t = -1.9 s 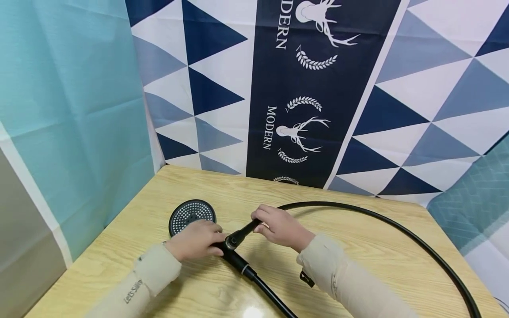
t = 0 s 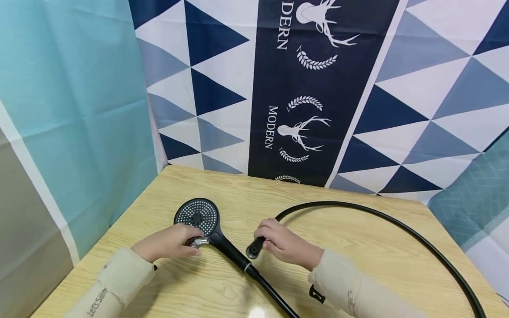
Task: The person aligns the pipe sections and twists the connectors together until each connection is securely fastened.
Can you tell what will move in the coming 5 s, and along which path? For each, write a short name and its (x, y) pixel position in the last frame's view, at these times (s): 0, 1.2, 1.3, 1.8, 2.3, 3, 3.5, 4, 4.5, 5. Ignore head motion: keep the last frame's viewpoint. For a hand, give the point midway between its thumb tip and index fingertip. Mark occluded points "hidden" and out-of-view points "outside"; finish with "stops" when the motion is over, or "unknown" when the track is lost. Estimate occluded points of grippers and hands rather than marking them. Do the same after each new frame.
black shower hose: (390, 217) (405, 220) (406, 221) (402, 220) (403, 221) (401, 222) (402, 223) (398, 221) stops
chrome angle valve: (200, 241) (232, 229) (232, 228) (230, 231) (232, 233) (231, 236) (233, 235) (236, 236) (237, 230) (236, 230)
left hand: (210, 248) (246, 232) (246, 232) (244, 235) (245, 236) (245, 239) (244, 238) (246, 240) (248, 231) (249, 233)
right hand: (266, 245) (282, 239) (278, 241) (269, 240) (266, 242) (262, 242) (259, 235) (256, 236) (257, 232) (258, 233)

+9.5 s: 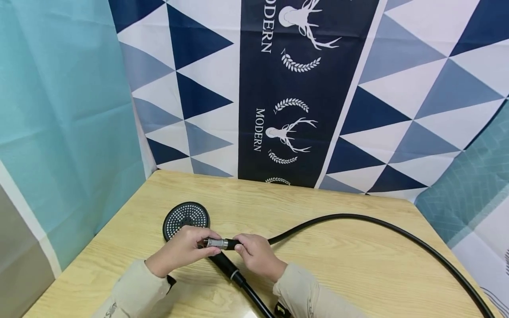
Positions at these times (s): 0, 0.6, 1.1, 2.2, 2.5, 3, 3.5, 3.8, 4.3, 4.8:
chrome angle valve: (216, 243) (212, 239) (214, 234) (215, 238) (217, 238) (219, 233) (222, 231) (221, 231) (223, 232) (227, 232)
left hand: (228, 246) (225, 241) (227, 238) (228, 241) (230, 241) (231, 236) (233, 233) (234, 233) (236, 234) (239, 234)
right hand: (240, 245) (235, 244) (235, 237) (236, 238) (240, 238) (242, 238) (243, 238) (243, 237) (245, 236) (248, 237)

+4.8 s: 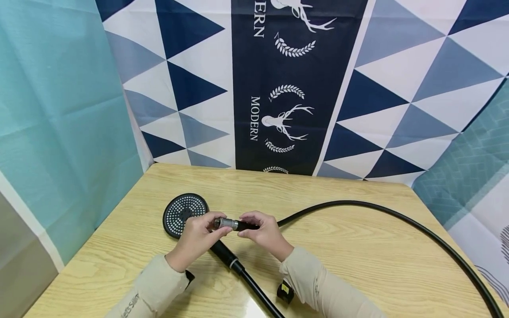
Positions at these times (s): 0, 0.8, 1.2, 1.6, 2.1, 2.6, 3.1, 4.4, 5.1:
left hand: (236, 225) (235, 230) (235, 232) (232, 224) (233, 225) (234, 230) (234, 231) (236, 229) (237, 235)

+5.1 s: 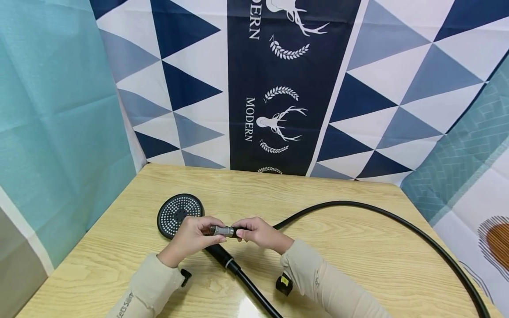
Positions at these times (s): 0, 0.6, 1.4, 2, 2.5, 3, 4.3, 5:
chrome angle valve: (220, 231) (218, 223) (217, 223) (218, 224) (217, 224) (216, 226) (217, 230) (216, 219)
left hand: (234, 234) (231, 224) (230, 223) (230, 225) (230, 225) (229, 228) (228, 233) (226, 219)
right hand: (241, 231) (238, 229) (238, 226) (238, 229) (237, 230) (235, 230) (237, 234) (235, 224)

